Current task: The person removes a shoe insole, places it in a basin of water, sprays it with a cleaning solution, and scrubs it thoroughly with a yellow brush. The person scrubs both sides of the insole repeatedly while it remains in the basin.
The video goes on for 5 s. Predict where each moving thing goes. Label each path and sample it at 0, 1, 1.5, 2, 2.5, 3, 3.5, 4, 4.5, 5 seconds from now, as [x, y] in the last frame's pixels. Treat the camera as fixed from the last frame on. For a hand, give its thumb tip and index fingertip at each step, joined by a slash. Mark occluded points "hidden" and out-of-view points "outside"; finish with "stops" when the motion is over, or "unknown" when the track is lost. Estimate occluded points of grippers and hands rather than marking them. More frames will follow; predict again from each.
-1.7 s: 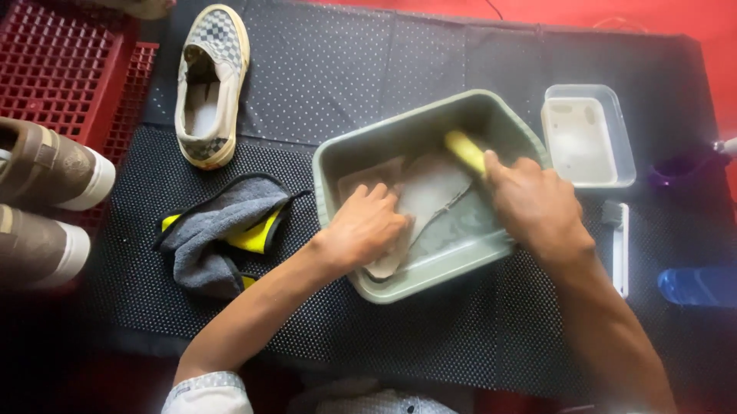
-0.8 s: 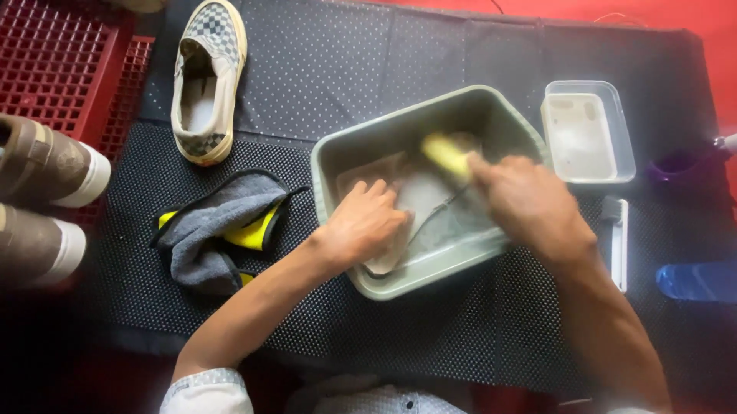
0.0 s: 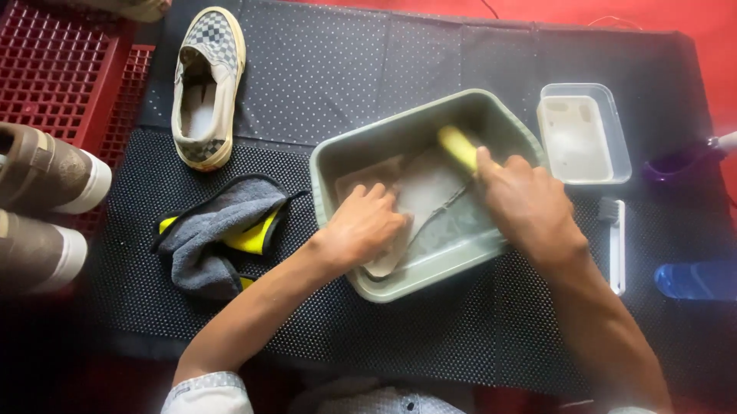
yellow scrub brush: [471, 158] [461, 211] [477, 199] [496, 183] [464, 177] [441, 197] [456, 171] [471, 157] [458, 173] [499, 147]
left hand: [386, 246]/[390, 224] [396, 233]/[396, 222] [392, 232]/[399, 220] [395, 231]/[403, 217] [387, 239]/[390, 224] [388, 241]/[392, 223] [389, 232]/[389, 223] [386, 242]/[391, 225] [387, 241]/[390, 225] [411, 190]/[399, 199]
right hand: [492, 181]/[470, 165] [491, 217]/[489, 218] [494, 202]/[515, 229] [519, 203]/[513, 195] [506, 204]/[478, 201] [487, 202]/[459, 202] [488, 188]/[473, 191] [491, 181]/[467, 168] [488, 190]/[462, 186] [517, 181]/[520, 144]

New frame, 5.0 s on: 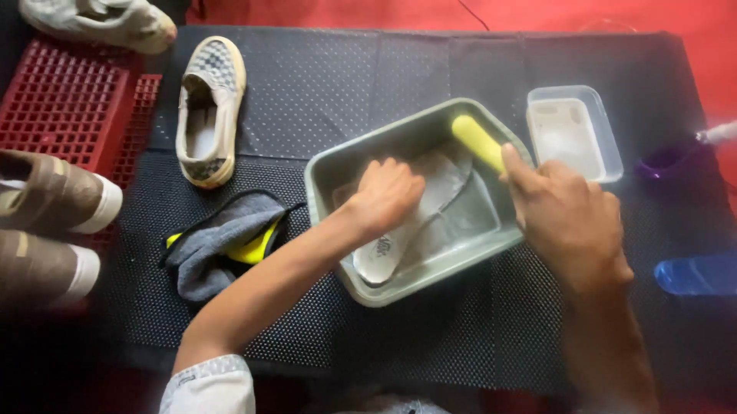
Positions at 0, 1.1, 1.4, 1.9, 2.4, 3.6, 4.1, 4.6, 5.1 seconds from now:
yellow scrub brush: [488, 149] [468, 117] [438, 137] [476, 113] [487, 104] [422, 169] [432, 148] [449, 168] [437, 192]
grey shoe insole: [416, 214] [415, 199] [413, 196] [418, 200] [420, 196] [395, 185] [399, 177] [416, 193] [406, 216]
left hand: [409, 195]/[397, 204] [419, 170]/[429, 148] [417, 168]/[426, 151] [413, 180]/[429, 157] [433, 176]/[438, 159] [377, 105]/[394, 112] [377, 106]/[406, 124] [411, 204]/[415, 154] [377, 223]/[380, 188]
right hand: [507, 182]/[509, 146] [472, 158]/[488, 139] [450, 170]/[459, 142] [469, 152]/[482, 125] [472, 151]/[472, 133] [449, 183]/[427, 164] [450, 165]/[436, 140] [466, 188]/[456, 156] [465, 208]/[443, 193]

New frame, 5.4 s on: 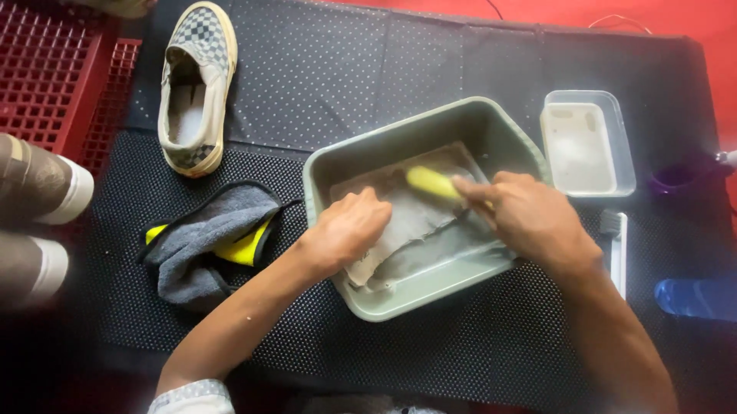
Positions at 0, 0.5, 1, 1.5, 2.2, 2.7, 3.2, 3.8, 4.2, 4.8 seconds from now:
yellow scrub brush: [449, 189] [470, 166] [445, 180] [423, 199] [461, 173] [432, 196] [415, 220] [467, 178] [477, 182] [440, 227]
grey shoe insole: [405, 222] [411, 215] [408, 219] [413, 220] [416, 215] [415, 222] [419, 213] [417, 217] [418, 218] [420, 210]
left hand: [371, 221]/[373, 221] [365, 229]/[380, 236] [379, 249]/[377, 251] [395, 267]/[383, 274] [400, 281]/[388, 266] [395, 281]/[385, 266] [395, 279]/[384, 268] [397, 281]/[385, 266] [397, 280]/[386, 267] [393, 274]/[382, 270]
right hand: [472, 203]/[458, 198] [484, 197]/[461, 186] [470, 203]/[450, 199] [451, 220]/[434, 221] [479, 197]/[455, 188] [458, 214]/[437, 212] [442, 211]/[451, 237] [494, 199]/[471, 199] [506, 197]/[478, 192] [472, 226]/[462, 226]

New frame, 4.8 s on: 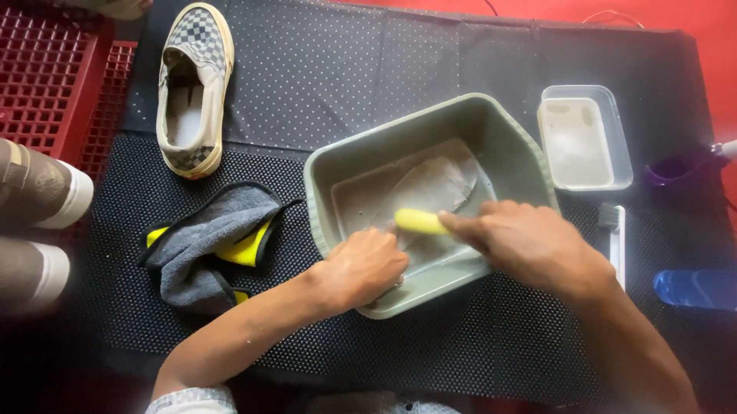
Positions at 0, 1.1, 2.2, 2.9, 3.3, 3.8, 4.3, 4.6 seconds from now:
yellow scrub brush: [438, 224] [501, 187] [423, 203] [432, 192] [442, 180] [468, 162] [489, 164] [494, 173]
grey shoe insole: [417, 208] [413, 216] [411, 221] [410, 221] [410, 219] [410, 217] [411, 222] [410, 233]
left hand: [391, 272]/[380, 268] [387, 273]/[380, 260] [394, 280]/[380, 268] [394, 282]/[379, 271] [394, 283]/[378, 271] [395, 283]/[380, 271] [398, 286]/[382, 276] [419, 232]/[409, 236]
right hand: [469, 223]/[459, 224] [519, 211]/[518, 204] [455, 217]/[433, 215] [460, 214]/[441, 213] [467, 206]/[449, 207] [507, 210]/[469, 175] [521, 213]/[500, 165] [529, 221]/[509, 172]

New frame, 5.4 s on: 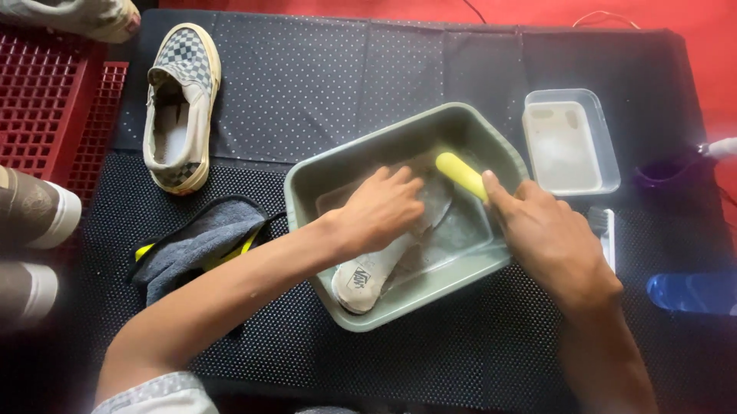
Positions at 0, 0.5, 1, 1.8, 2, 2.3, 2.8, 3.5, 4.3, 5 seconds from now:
yellow scrub brush: [473, 183] [461, 185] [455, 175] [471, 193] [452, 212] [467, 199] [462, 219] [440, 204] [439, 248] [453, 187]
left hand: [404, 219]/[403, 220] [385, 277]/[394, 238] [385, 280]/[396, 239] [368, 281]/[396, 246] [382, 267]/[400, 237] [363, 278]/[393, 247] [362, 281]/[394, 248] [363, 278]/[390, 259] [365, 272]/[380, 246] [397, 223]/[400, 216]
right hand: [508, 222]/[489, 174] [498, 211]/[472, 182] [495, 207]/[463, 172] [494, 224]/[485, 200] [484, 241]/[468, 214] [491, 224]/[486, 209] [486, 224]/[493, 231] [476, 232]/[453, 201] [466, 250]/[462, 249] [468, 216]/[471, 190]

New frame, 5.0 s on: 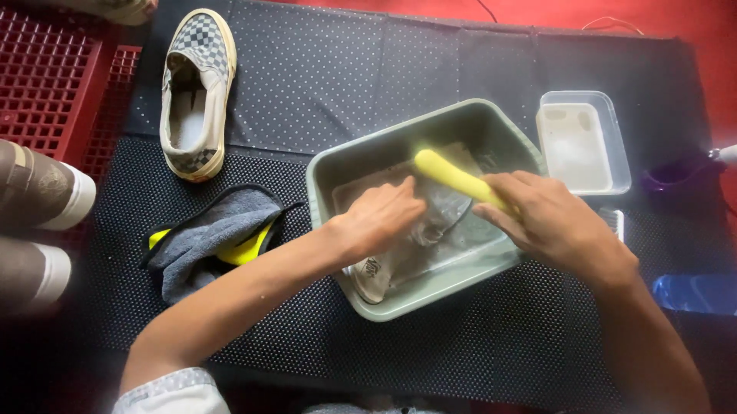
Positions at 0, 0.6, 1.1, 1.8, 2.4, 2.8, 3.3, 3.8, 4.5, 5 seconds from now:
yellow scrub brush: [465, 184] [447, 204] [433, 206] [440, 213] [469, 195] [456, 199] [485, 177] [480, 183] [498, 188] [466, 229]
left hand: [405, 219]/[409, 213] [395, 267]/[399, 257] [393, 277]/[387, 258] [393, 279]/[386, 261] [394, 281]/[391, 258] [399, 277]/[376, 275] [395, 285]/[369, 285] [396, 287]/[375, 284] [396, 261]/[385, 272] [442, 190]/[438, 192]
right hand: [481, 212]/[482, 188] [473, 219]/[459, 203] [461, 217]/[451, 216] [477, 222]/[464, 221] [491, 219]/[475, 204] [492, 226]/[467, 201] [501, 196]/[496, 177] [502, 199]/[492, 179] [527, 220]/[511, 188] [498, 246]/[489, 230]

